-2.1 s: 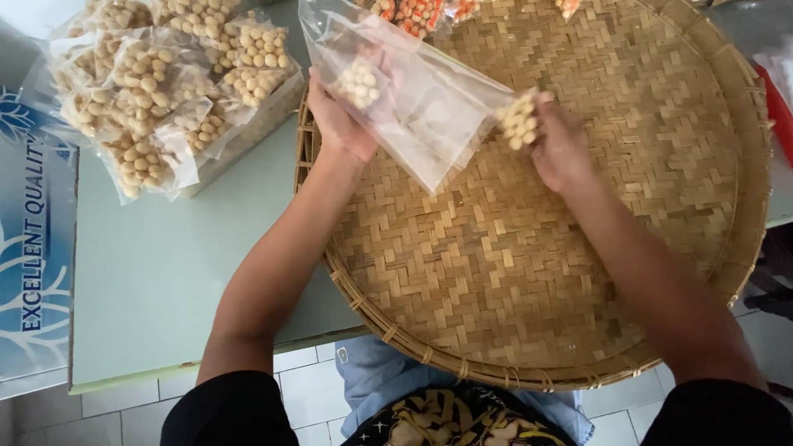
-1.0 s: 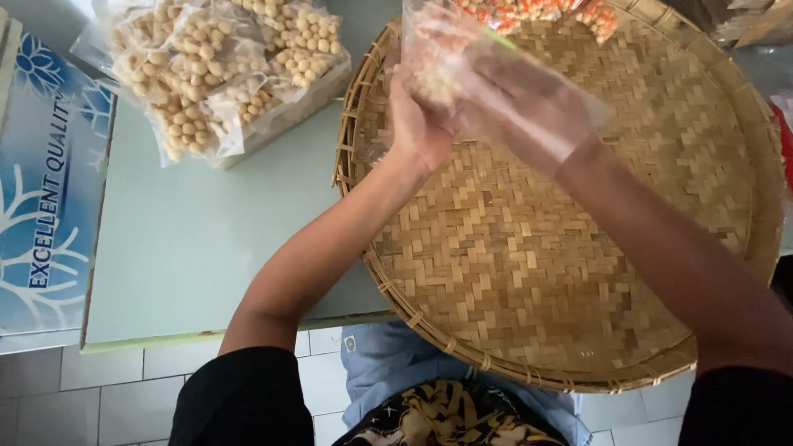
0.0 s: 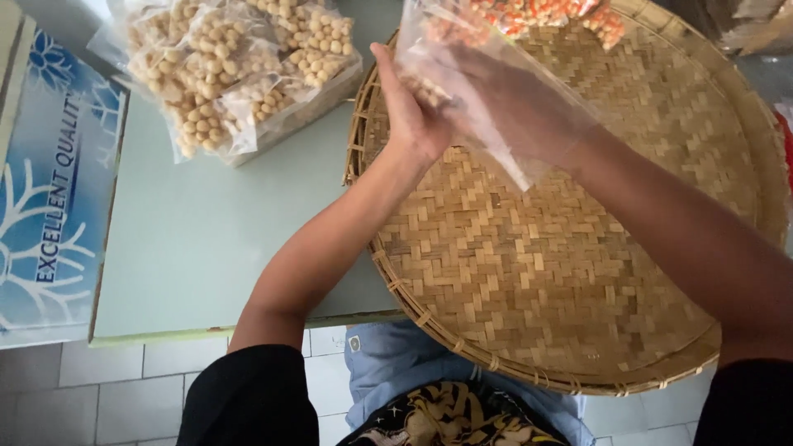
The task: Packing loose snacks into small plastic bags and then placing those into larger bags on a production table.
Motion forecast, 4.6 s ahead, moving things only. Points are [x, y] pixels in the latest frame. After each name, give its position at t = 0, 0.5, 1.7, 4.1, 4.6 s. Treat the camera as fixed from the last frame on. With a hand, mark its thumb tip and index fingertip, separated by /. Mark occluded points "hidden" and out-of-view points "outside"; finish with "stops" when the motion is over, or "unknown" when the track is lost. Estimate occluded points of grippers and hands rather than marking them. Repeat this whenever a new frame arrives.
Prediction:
large clear plastic bag: [486, 89] [490, 96] [507, 85] outside [374, 4]
small packet of beige snack balls: hidden hidden hidden [355, 36] [559, 99]
left hand: [374, 48]/[444, 43] [389, 55]/[464, 55] [403, 55]/[459, 52] outside outside
right hand: [465, 106]/[425, 61] [445, 99]/[424, 59] [445, 97]/[423, 71] [359, 26]/[368, 17] [559, 100]/[555, 94]

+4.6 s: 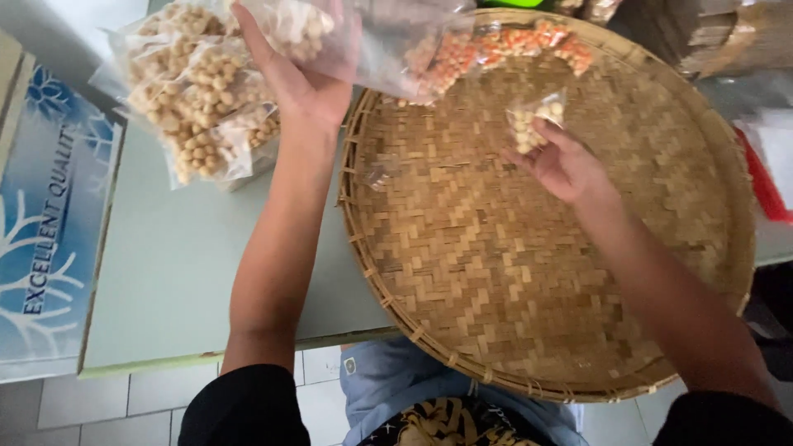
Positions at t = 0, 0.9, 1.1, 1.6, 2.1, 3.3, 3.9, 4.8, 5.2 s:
large clear plastic bag: [359, 43] [425, 85] [418, 77] [421, 81] [429, 83] [470, 89] [462, 94] [472, 98] [475, 94]
small packet of beige snack balls: [534, 123] [490, 109] [451, 104] [438, 119] [460, 106] [424, 73] [403, 81] stops
left hand: [240, 22]/outside [318, 72]/[378, 44] [320, 78]/[373, 51] [312, 72]/[359, 59] [327, 72]/[378, 55] [368, 80]/[408, 69] [369, 75]/[422, 63] [369, 76]/[416, 70] [373, 76]/[422, 64]
right hand: [534, 123]/[530, 118] [515, 125]/[503, 97] [479, 129]/[469, 87] [445, 167]/[434, 106] [494, 144]/[454, 110] [469, 93]/[454, 55] [416, 66]/[425, 99] [425, 100]/[419, 79] [416, 79]/[415, 61]

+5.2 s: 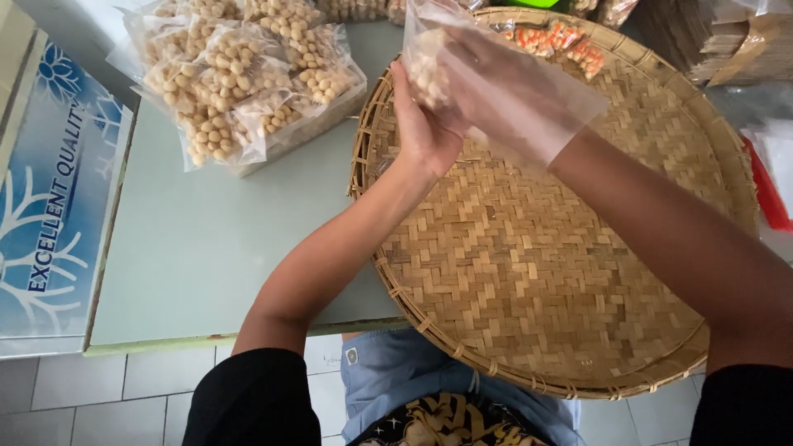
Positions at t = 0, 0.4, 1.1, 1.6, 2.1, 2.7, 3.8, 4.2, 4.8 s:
large clear plastic bag: [498, 84] [496, 89] [498, 79] [533, 77] [564, 83] [554, 74] [552, 75] [396, 29] [167, 53]
small packet of beige snack balls: [430, 62] [430, 64] [428, 59] [452, 57] [480, 67] [468, 53] [470, 54] hidden hidden
left hand: [397, 62]/[446, 52] [396, 64]/[448, 54] [398, 61]/[442, 55] [421, 59]/[451, 64] [440, 59]/[465, 60] [472, 74]/[473, 72] [465, 75]/[472, 71] [319, 27]/[347, 18] [83, 93]/[111, 42]
right hand: [442, 66]/[440, 48] [437, 71]/[428, 40] [448, 69]/[425, 35] [474, 54]/[451, 25] [510, 79]/[489, 43] [502, 46]/[470, 23] [493, 123]/[478, 10] [576, 22]/[541, 24] [302, 75]/[287, 57]

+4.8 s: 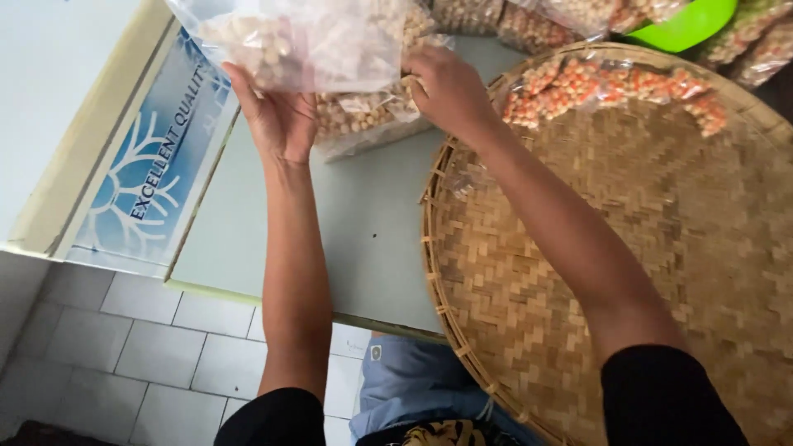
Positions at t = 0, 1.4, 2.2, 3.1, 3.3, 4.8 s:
large clear plastic bag: [304, 43] [501, 116] [505, 129] [606, 132] [605, 138] [675, 179]
small packet of beige snack balls: [411, 84] [642, 203] [683, 205] [697, 199] outside [601, 151]
left hand: [229, 68]/[260, 26] [434, 98]/[469, 96] [461, 123]/[485, 97] [542, 118]/[532, 102] [528, 122]/[543, 108] [508, 121]/[545, 102]
right hand: [412, 82]/[402, 63] [644, 209]/[677, 191] [725, 205]/[694, 189] [704, 204]/[717, 193] outside [663, 160]/[647, 116]

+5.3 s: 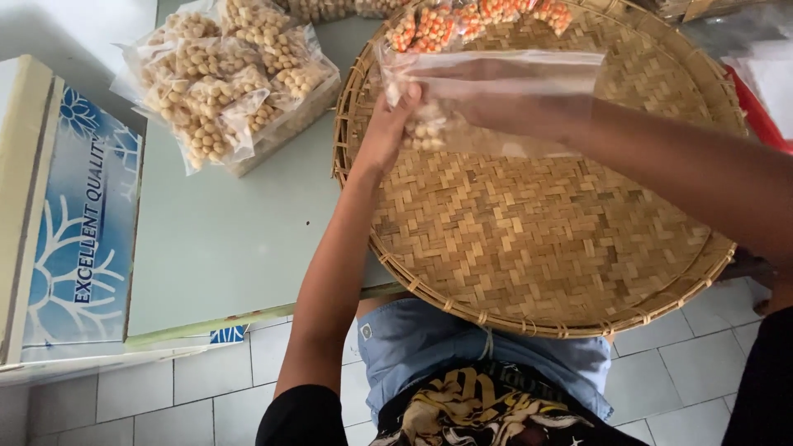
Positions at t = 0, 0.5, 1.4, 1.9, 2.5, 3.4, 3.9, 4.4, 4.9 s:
large clear plastic bag: [493, 102] [489, 106] [458, 91] [339, 55] [193, 76] [196, 52] [350, 38] [335, 18] [345, 20]
small packet of beige snack balls: [421, 105] [420, 110] [400, 106] hidden hidden hidden hidden hidden hidden
small packet of beige snack balls: hidden hidden hidden hidden [301, 49] [386, 46] [595, 119] [598, 119] [617, 103]
left hand: [417, 88]/[420, 80] [405, 82]/[411, 64] [377, 69]/[395, 64] [236, 77]/[261, 52] [120, 116]/[146, 66] [134, 90]/[186, 51] [302, 57]/[336, 33] [316, 45]/[354, 35] [325, 53]/[361, 32]
right hand: [437, 107]/[411, 84] [441, 117]/[419, 78] [418, 143]/[376, 76] [444, 14]/[415, 24] [313, 47]/[297, 26] [404, 10]/[404, 9] [616, 93]/[614, 101] [593, 118]/[606, 95] [630, 89]/[630, 78]

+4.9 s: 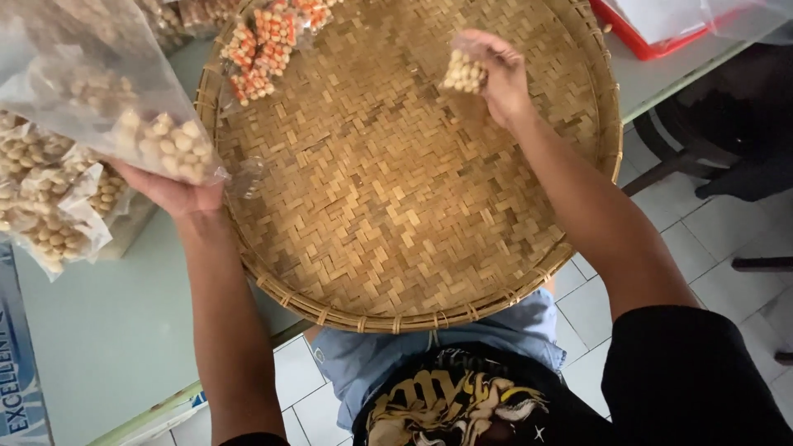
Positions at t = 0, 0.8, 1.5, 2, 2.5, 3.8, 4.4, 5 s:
large clear plastic bag: [111, 87] [175, 106] [251, 126] [260, 138] [248, 135] [267, 133] [276, 133] [269, 139]
small packet of beige snack balls: [467, 67] [481, 62] [403, 65] [248, 157] [235, 135] [206, 137] [188, 143] [211, 130]
left hand: [97, 133]/[147, 89] [113, 146]/[155, 108] [130, 145]/[181, 124] [154, 145]/[192, 120] [159, 158]/[181, 120] [210, 167]/[182, 116] [212, 155]/[201, 115] [187, 158]/[195, 119]
right hand: [475, 48]/[468, 40] [486, 50]/[501, 24] [405, 55]/[390, 19] [270, 158]/[238, 133] [238, 115]/[264, 121] [243, 137]/[244, 128] [230, 128]/[214, 130] [286, 135]/[240, 124]

